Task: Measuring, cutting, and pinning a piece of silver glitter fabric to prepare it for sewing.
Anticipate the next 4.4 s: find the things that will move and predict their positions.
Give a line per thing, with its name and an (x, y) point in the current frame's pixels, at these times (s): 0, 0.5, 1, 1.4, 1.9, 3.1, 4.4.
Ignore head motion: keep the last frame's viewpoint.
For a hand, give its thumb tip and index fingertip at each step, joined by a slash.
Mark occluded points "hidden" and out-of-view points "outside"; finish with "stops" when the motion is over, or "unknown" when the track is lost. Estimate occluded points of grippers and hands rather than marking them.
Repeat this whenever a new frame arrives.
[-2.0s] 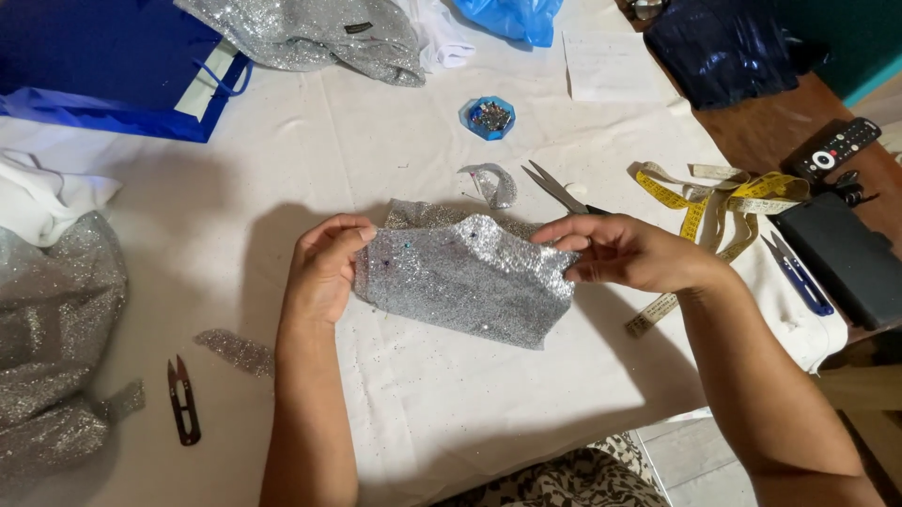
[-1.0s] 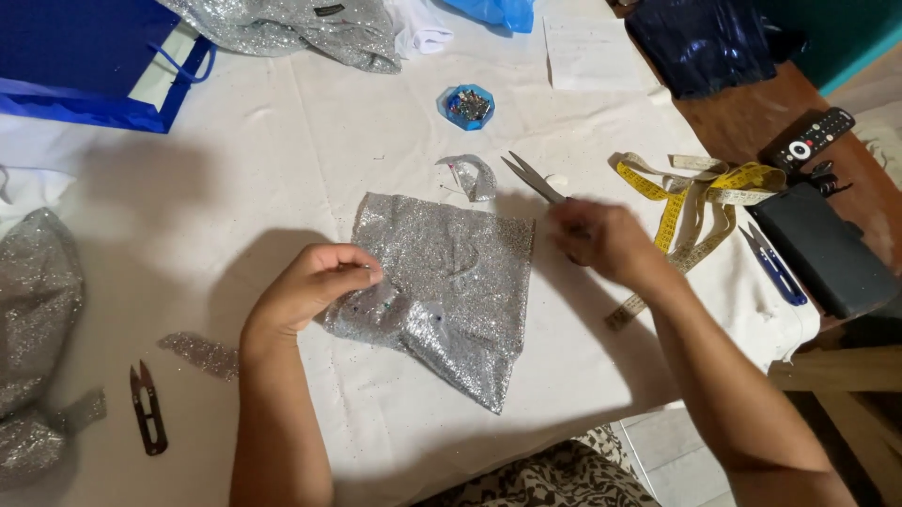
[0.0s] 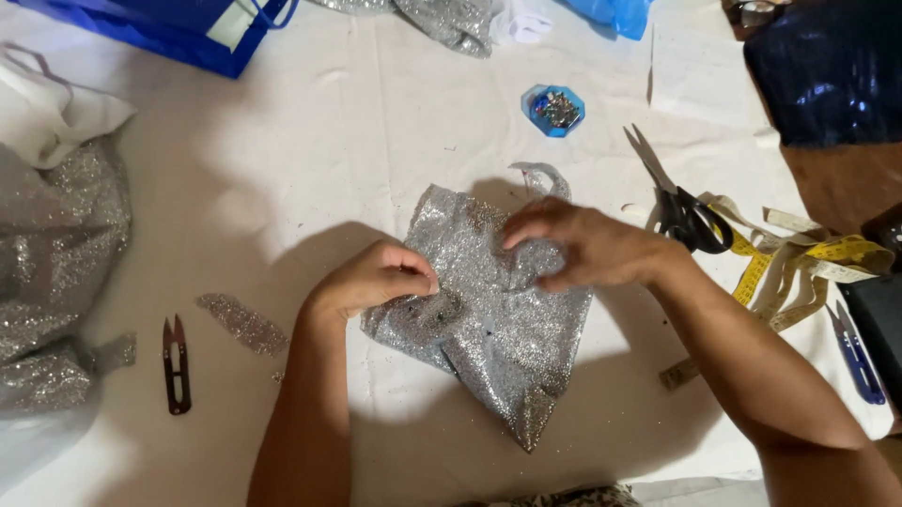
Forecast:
curved silver fabric scrap: (545, 180) (545, 180) (545, 180) (545, 180) (547, 189) (470, 123) (470, 123)
thin silver fabric trimming: (523, 282) (520, 279) (522, 266) (508, 275) (551, 183) (457, 109) (457, 109)
right hand: (542, 279)/(503, 242) (521, 282)/(511, 281) (536, 269)/(517, 260) (521, 279)/(506, 265) (552, 192)/(562, 172) (515, 202)/(525, 183) (669, 204)/(667, 188)

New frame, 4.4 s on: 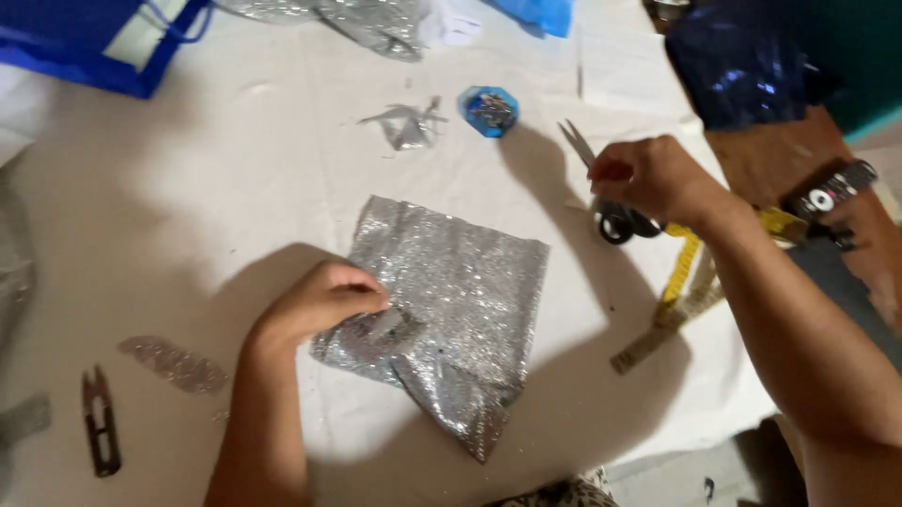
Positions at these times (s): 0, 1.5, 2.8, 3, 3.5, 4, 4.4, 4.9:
silver glitter fabric piece: (441, 313) (431, 315) (435, 313) (438, 313) (430, 314) (419, 348) (437, 336) (438, 315)
dark-headed sewing pin: hidden (562, 343) (571, 317) (531, 205) hidden hidden hidden hidden
left hand: (392, 303)/(387, 295) (390, 312)/(384, 301) (389, 305)/(386, 301) (392, 306)/(387, 298) (386, 302)/(383, 294) (367, 310)/(370, 301) (370, 289)/(378, 255) (375, 280)/(388, 244)
right hand: (598, 189)/(596, 173) (593, 297)/(603, 300) (599, 304)/(606, 293) (574, 192)/(580, 178) (450, 225)/(429, 211) (467, 403)/(446, 351) (487, 306)/(478, 261) (482, 285)/(482, 257)

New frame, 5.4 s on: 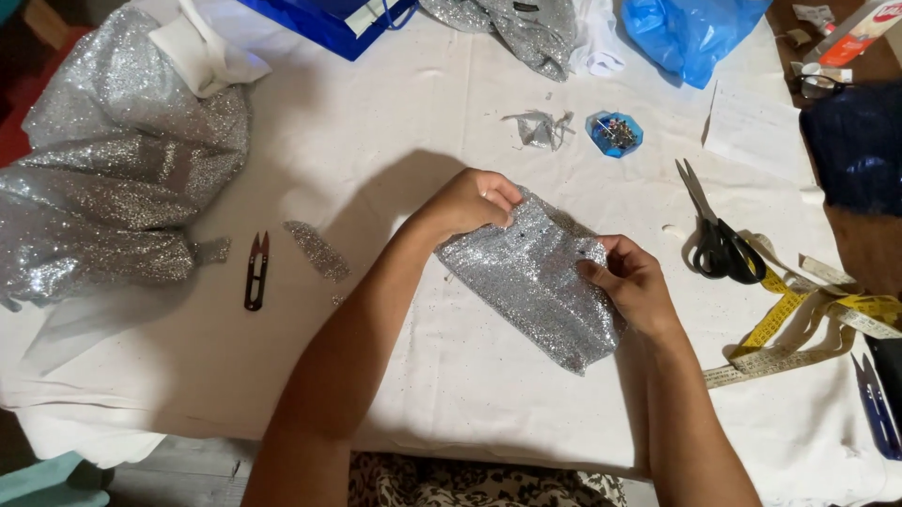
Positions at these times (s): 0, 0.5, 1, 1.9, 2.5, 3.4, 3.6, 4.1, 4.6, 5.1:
left hand: (505, 224)/(517, 199) (505, 225)/(519, 201) (504, 220)/(505, 202) (507, 213)/(519, 214) (511, 228)/(506, 218) (502, 217)/(494, 210) stops
right hand: (566, 268)/(578, 244) (567, 269)/(578, 246) (572, 270)/(584, 249) (569, 270)/(579, 248) (583, 280)/(589, 255) (606, 273)/(611, 241) stops

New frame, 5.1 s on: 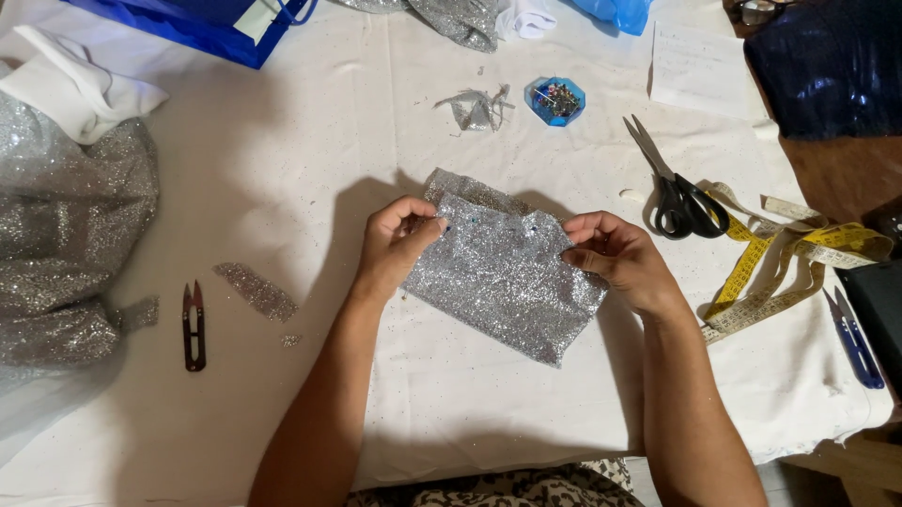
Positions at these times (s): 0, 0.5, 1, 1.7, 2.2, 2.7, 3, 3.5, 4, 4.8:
left hand: (446, 225)/(439, 216) (450, 234)/(448, 208) (450, 240)/(444, 207) (461, 244)/(458, 222) (472, 229)/(467, 216) (468, 224)/(464, 214) (470, 225)/(468, 215) (463, 220)/(462, 212) (469, 226)/(465, 217) (466, 229)/(461, 223)
right hand: (565, 264)/(565, 228) (558, 269)/(565, 240) (560, 252)/(564, 227) (483, 225)/(471, 211) (486, 244)/(487, 236) (475, 239)/(484, 232) (475, 238)/(483, 230) (483, 249)/(490, 243) (492, 245)/(499, 241) (501, 251)/(503, 247)

